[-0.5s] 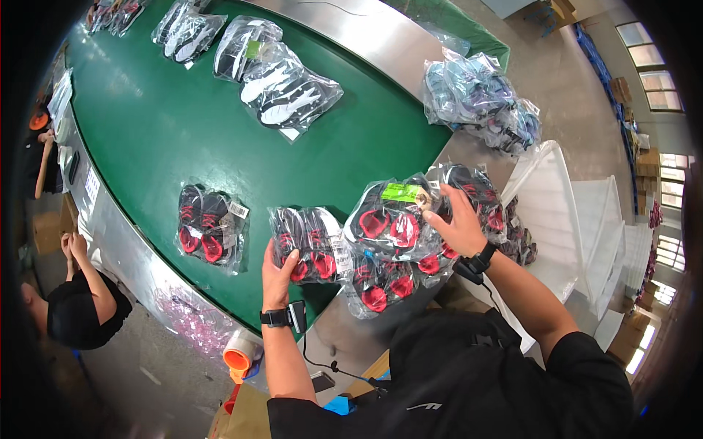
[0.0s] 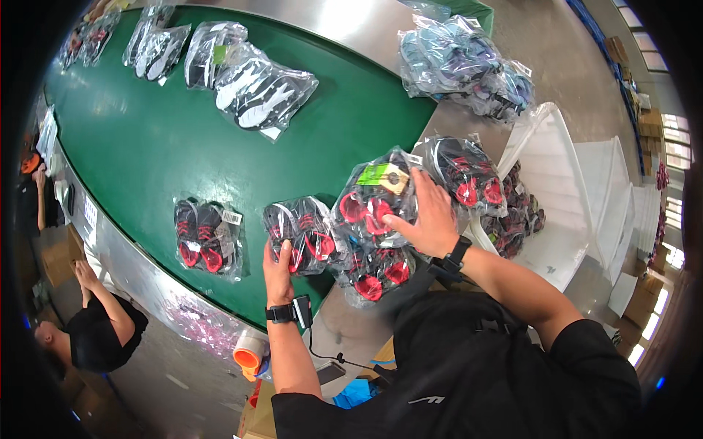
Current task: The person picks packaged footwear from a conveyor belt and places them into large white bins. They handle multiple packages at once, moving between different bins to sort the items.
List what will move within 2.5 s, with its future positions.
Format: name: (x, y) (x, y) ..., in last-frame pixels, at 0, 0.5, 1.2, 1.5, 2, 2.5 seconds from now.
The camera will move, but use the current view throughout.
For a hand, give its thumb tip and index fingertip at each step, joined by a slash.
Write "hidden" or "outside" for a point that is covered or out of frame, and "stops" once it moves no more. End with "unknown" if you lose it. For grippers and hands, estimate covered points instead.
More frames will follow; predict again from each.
bagged black and red shoes with green label: (377, 198) (359, 184) (450, 160) (474, 197) (502, 222) (536, 241)
bagged black and red shoes: (300, 234) (288, 225) (341, 191) (382, 192) (459, 218) (528, 220)
left hand: (286, 242)/(281, 232) (277, 235)/(266, 223) (291, 192)/(314, 179) (359, 166)/(374, 164) (454, 192)/(457, 198) (534, 212)/(524, 197)
right hand: (389, 218)/(419, 171) (359, 210)/(386, 152) (482, 171)/(476, 161) (496, 201)/(490, 196) (515, 237)/(508, 239) (544, 254)/(544, 244)

